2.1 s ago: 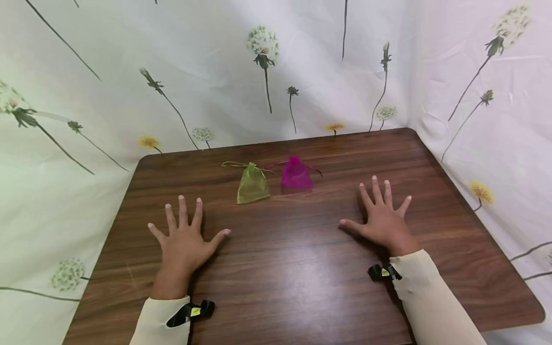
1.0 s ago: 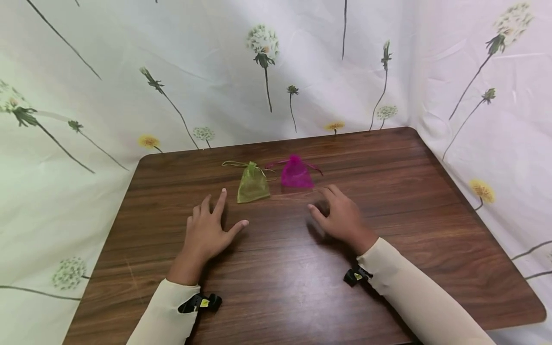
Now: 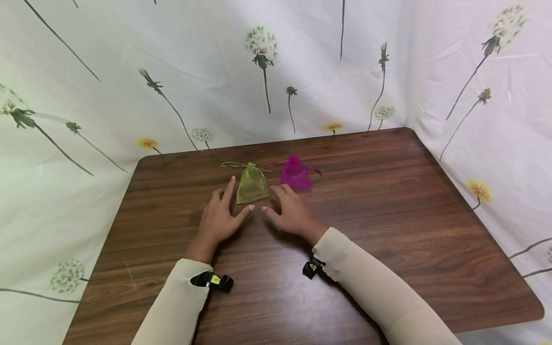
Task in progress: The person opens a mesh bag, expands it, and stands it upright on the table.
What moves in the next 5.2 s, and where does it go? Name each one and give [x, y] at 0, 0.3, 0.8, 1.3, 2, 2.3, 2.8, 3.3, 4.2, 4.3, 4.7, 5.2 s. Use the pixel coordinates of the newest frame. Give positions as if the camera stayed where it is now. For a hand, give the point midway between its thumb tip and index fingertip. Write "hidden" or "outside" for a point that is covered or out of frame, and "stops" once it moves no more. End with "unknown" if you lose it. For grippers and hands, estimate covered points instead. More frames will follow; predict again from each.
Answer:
green mesh drawstring bag: [252, 185] [252, 185] [251, 185] [252, 184] [253, 187] [252, 187] [253, 188] [254, 190] [260, 199] [263, 202] [267, 208] [270, 216]
left hand: [232, 191] [233, 187] [234, 186] [237, 182] [237, 188] [236, 189] [236, 189] [237, 188] [239, 188] [244, 190] [247, 196] [253, 203]
right hand: [256, 197] [250, 194] [249, 188] [253, 184] [253, 191] [253, 193] [255, 186] [255, 184] [256, 181] [258, 181] [261, 183] [259, 190]

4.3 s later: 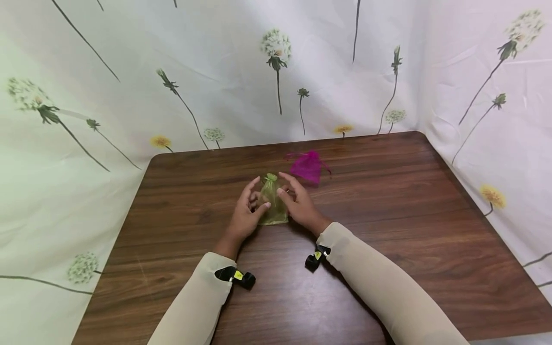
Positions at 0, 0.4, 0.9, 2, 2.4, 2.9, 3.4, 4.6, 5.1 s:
green mesh drawstring bag: [273, 201] [276, 208] [279, 216] [285, 235] [291, 237] [292, 237] [291, 237] [290, 235] [286, 233]
left hand: [254, 190] [257, 195] [262, 203] [260, 202] [262, 208] [261, 210] [260, 211] [260, 210] [254, 207]
right hand: [268, 181] [271, 183] [269, 190] [271, 204] [270, 207] [270, 207] [269, 208] [272, 208] [274, 204]

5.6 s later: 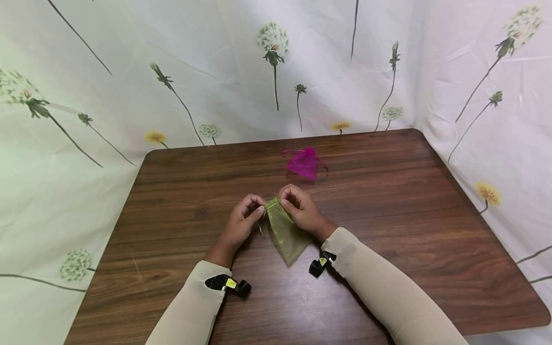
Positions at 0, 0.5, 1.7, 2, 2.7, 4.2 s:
green mesh drawstring bag: [286, 232] [285, 230] [285, 230] [278, 231] [277, 227] [274, 233]

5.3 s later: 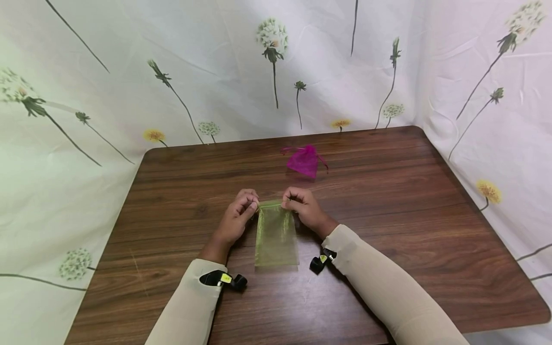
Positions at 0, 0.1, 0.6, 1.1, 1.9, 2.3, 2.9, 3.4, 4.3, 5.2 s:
green mesh drawstring bag: [275, 235] [275, 235] [279, 236] [280, 236] [278, 232] [279, 232] [281, 228] [280, 214] [269, 200] [271, 203]
left hand: [246, 205] [246, 206] [248, 209] [251, 210] [251, 209] [254, 210] [252, 200] [253, 206] [245, 202] [257, 217]
right hand: [273, 206] [274, 207] [276, 206] [275, 206] [277, 206] [277, 205] [278, 199] [282, 188] [273, 210] [273, 217]

